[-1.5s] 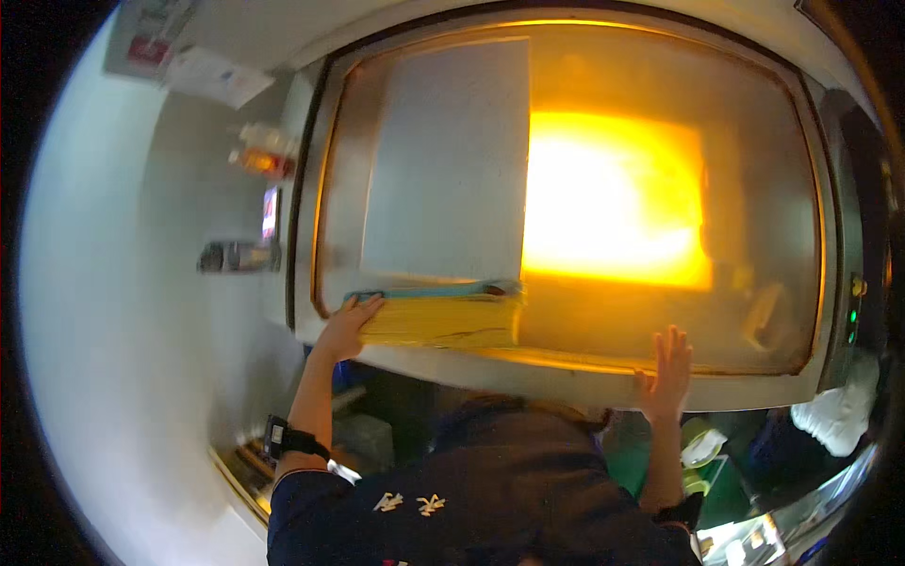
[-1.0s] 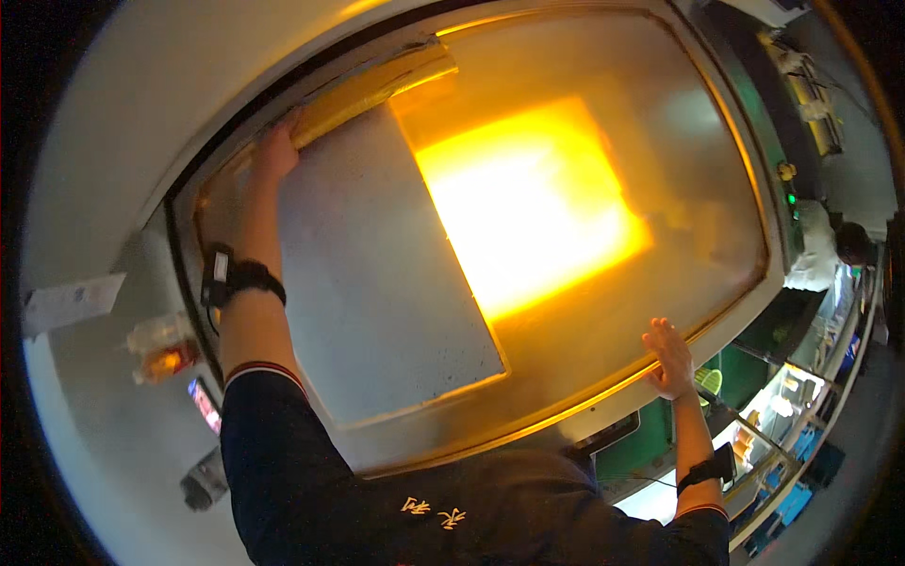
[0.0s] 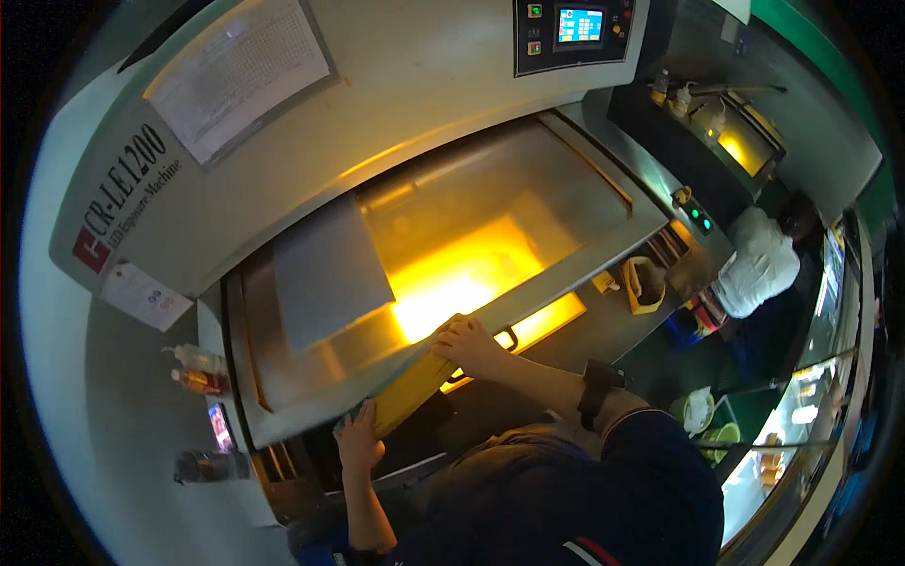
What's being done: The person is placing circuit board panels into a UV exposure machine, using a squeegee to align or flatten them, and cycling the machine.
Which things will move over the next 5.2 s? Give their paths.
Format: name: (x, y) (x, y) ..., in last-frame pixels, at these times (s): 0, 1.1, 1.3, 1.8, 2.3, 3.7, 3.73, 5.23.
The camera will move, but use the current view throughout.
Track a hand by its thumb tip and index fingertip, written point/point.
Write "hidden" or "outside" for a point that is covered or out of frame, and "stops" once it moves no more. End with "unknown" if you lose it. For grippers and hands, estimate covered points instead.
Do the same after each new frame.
yellow squeegee: (410, 385) (535, 373) (532, 387) hidden hidden hidden hidden hidden
exposure drawer with hinged clear lid: (438, 269) (391, 183) hidden hidden hidden hidden hidden hidden
exposure drawer with hinged clear lid: hidden (435, 277) (419, 308) (412, 327) (417, 333) (432, 337) stops
left hand: (377, 441)/(372, 401) (477, 523)/(455, 511) (469, 538)/(451, 526) (395, 529)/(383, 511) (417, 523)/(401, 507) (388, 506)/(389, 496) (388, 507)/(389, 497) (399, 509)/(402, 497)
right hand: (452, 361)/(438, 351) (520, 394)/(506, 382) (507, 418)/(492, 403) (539, 447)/(550, 435) (547, 457)/(558, 447) (560, 441)/(574, 428) (560, 438)/(574, 424) (501, 511)/(518, 490)

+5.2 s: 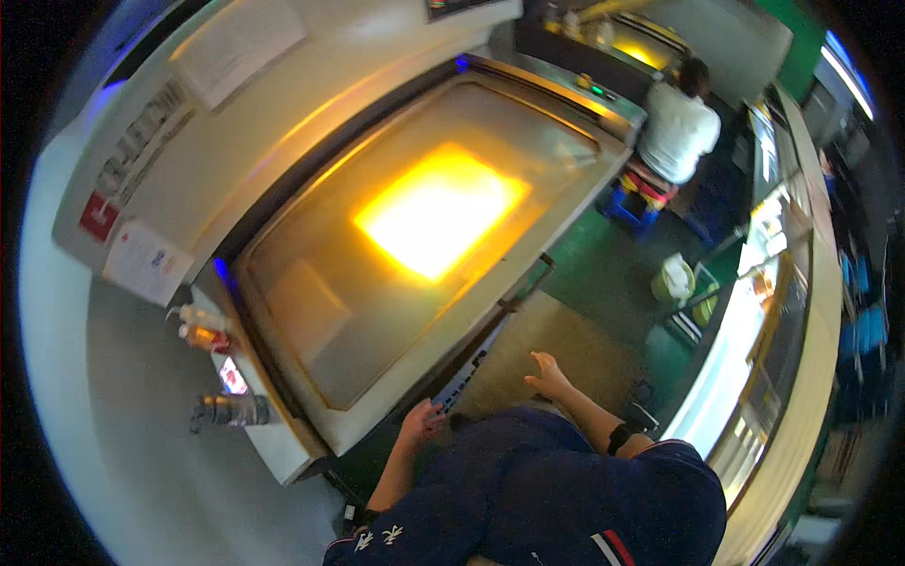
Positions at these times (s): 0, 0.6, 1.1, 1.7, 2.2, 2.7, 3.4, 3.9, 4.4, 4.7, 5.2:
green patterned circuit panel: hidden hidden outside outside (764, 381) (432, 253) (373, 256) (340, 258) stops
exposure drawer with hinged clear lid: (417, 233) (422, 228) (452, 191) (480, 182) (446, 200) (404, 232) (372, 206) (420, 230) (427, 233) (428, 229) (425, 241)
left hand: (430, 402)/(429, 399) (485, 294)/(490, 294) (381, 199)/(417, 173) (327, 104)/(395, 69) (335, 137)/(414, 103) (405, 310)/(395, 295) unknown
right hand: (527, 376)/(536, 350) (541, 404)/(536, 393) (568, 371)/(566, 362) (727, 537)/(733, 563) (741, 398)/(749, 379) (483, 278)/(466, 275) (484, 95)/(474, 65) (534, 285)/(538, 276) (540, 322)/(544, 313) (542, 317)/(542, 312) (528, 314)/(526, 310)

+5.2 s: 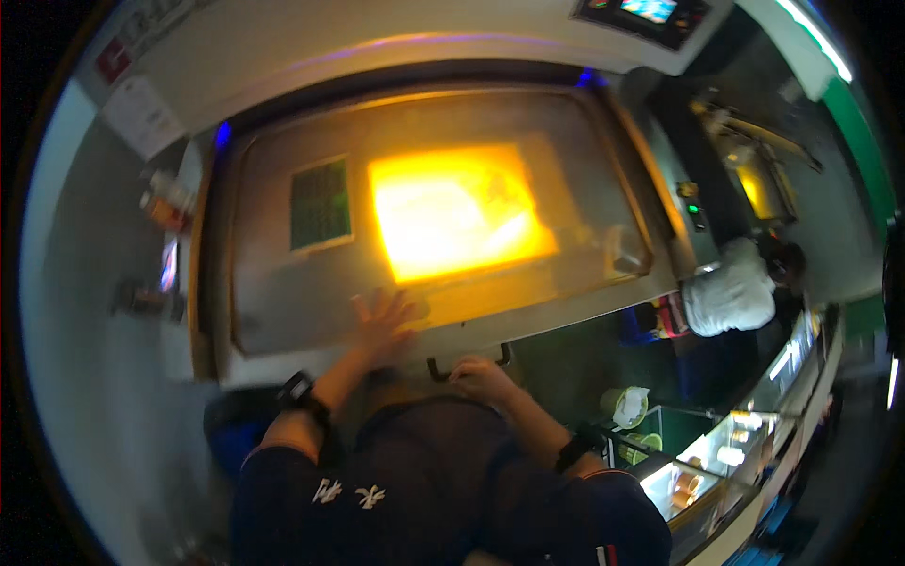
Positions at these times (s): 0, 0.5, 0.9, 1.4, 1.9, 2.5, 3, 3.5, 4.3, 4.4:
yellow squeegee: hidden hidden hidden (537, 367) (452, 353) (330, 177) (331, 150) (349, 319) (337, 184) (336, 177)
left hand: (413, 332)/(409, 303) (452, 342)/(447, 314) (444, 347)/(438, 318) (441, 341)/(434, 314) (404, 406)/(400, 366) (290, 201)/(301, 179) (290, 170)/(299, 150) (294, 348)/(309, 314) (290, 211)/(301, 192) (292, 194)/(304, 178)
right hand: (453, 387)/(456, 379) (521, 333)/(519, 328) (518, 338)/(519, 327) (571, 387)/(561, 372) (515, 347)/(491, 336) (388, 167)/(369, 159) (379, 143)/(363, 134) (412, 317)/(387, 292) (390, 184)/(372, 176) (389, 170)/(370, 161)

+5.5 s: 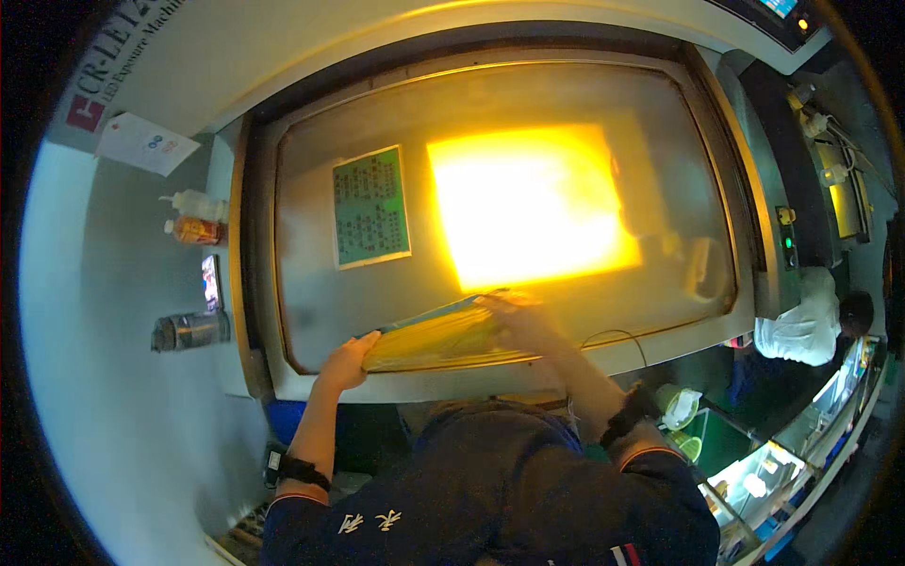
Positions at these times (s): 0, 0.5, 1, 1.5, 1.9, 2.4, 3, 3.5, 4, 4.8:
yellow squeegee: (436, 337) (522, 307) (527, 309) (396, 262) (418, 143) (458, 337) (547, 329) (566, 303) stops
large gray circuit panel: hidden hidden hidden hidden hidden hidden hidden (372, 105) (372, 105) (417, 255)
exposure drawer with hinged clear lid: hidden hidden hidden hidden hidden hidden (518, 102) (518, 102) (426, 220) (274, 327)
exposure drawer with hinged clear lid: (502, 212) (502, 212) (502, 212) (502, 212) (502, 212) (500, 199) (491, 146) hidden hidden hidden
left hand: (361, 369)/(376, 333) (458, 360)/(470, 319) (457, 359)/(470, 320) (331, 291)/(337, 258) (384, 194)/(380, 173) (398, 353)/(412, 323) (467, 446)/(441, 415) (463, 469)/(435, 447) (403, 463)/(394, 447) (345, 295)/(318, 274)
right hand: (493, 334)/(484, 301) (763, 267)/(788, 261) (753, 262)/(776, 256) (560, 444)/(592, 433) (539, 395)/(572, 369) (525, 348)/(504, 315) (601, 326)/(588, 315) (571, 285)/(571, 259) (521, 307)/(533, 288) (549, 440)/(588, 449)

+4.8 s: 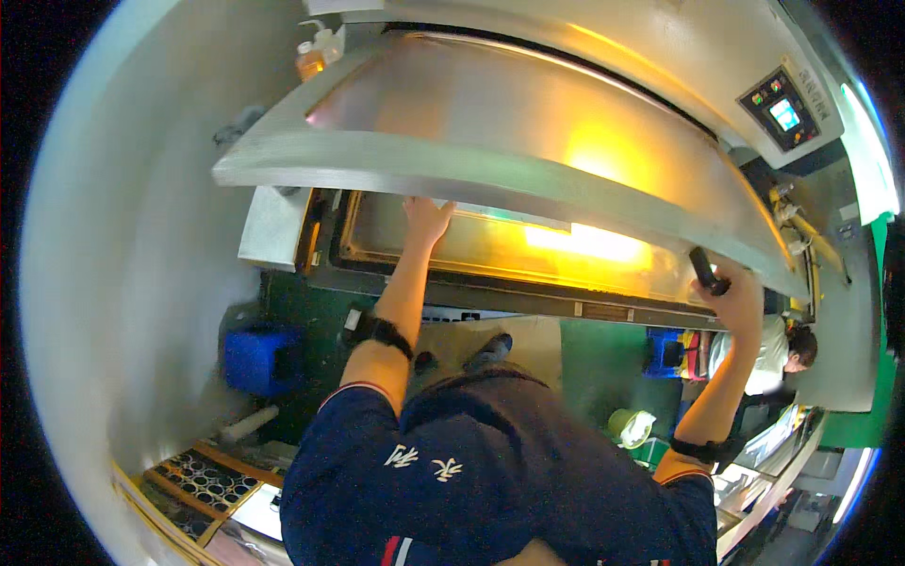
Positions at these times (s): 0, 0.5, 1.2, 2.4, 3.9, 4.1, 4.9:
large gray circuit panel: (495, 212) (476, 195) (507, 171) (449, 560) hidden hidden hidden
dark circuit panel: hidden hidden hidden outside (540, 163) (506, 136) (500, 132)
exposure drawer with hinged clear lid: (537, 149) (675, 135) (618, 145) (560, 176) (560, 176) (560, 176) (569, 167)
left hand: (456, 205)/(431, 179) (442, 191)/(397, 171) (458, 202)/(454, 185) (496, 471)/(507, 465) (513, 249)/(525, 223) (513, 224)/(514, 196) (535, 272)/(513, 263)
right hand: (698, 283)/(718, 287) (761, 213)/(777, 200) (769, 198)/(807, 199) (406, 537)/(407, 525) (524, 266)/(527, 244) (604, 237)/(626, 211) (679, 291)/(704, 298)

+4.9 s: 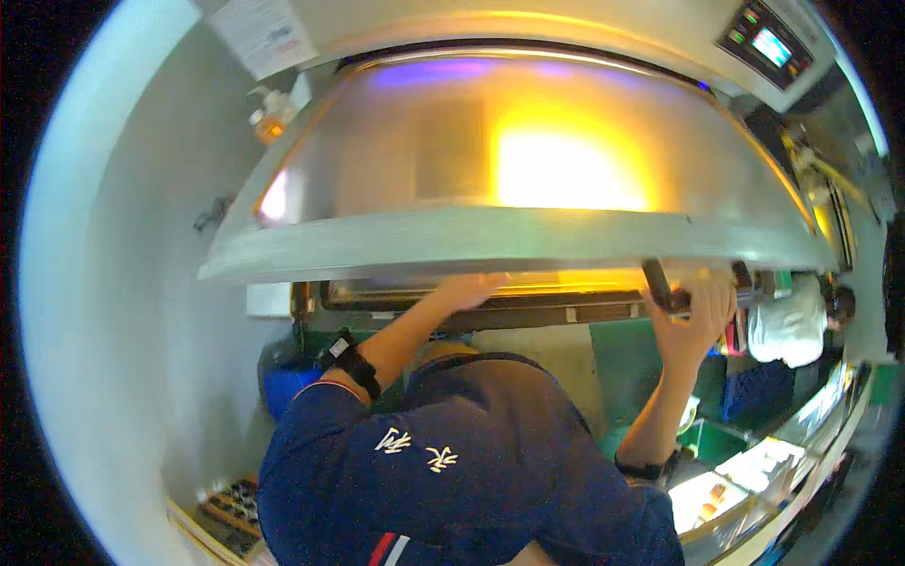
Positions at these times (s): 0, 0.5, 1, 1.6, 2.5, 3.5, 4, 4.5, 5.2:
yellow squeegee: hidden hidden hidden hidden (607, 354) (475, 186) (462, 72) (480, 265) (485, 212)
exposure drawer with hinged clear lid: (523, 163) (520, 182) (521, 193) (531, 196) stops
left hand: (509, 284)/(492, 275) (569, 264)/(571, 228) unknown
right hand: (652, 288)/(685, 292) (579, 355)/(600, 342) (580, 360)/(602, 355) (608, 363)/(608, 351) (632, 373)/(627, 358) (555, 195)/(530, 177) (526, 77)/(505, 65) (545, 236)/(523, 214) (558, 211)/(536, 194)

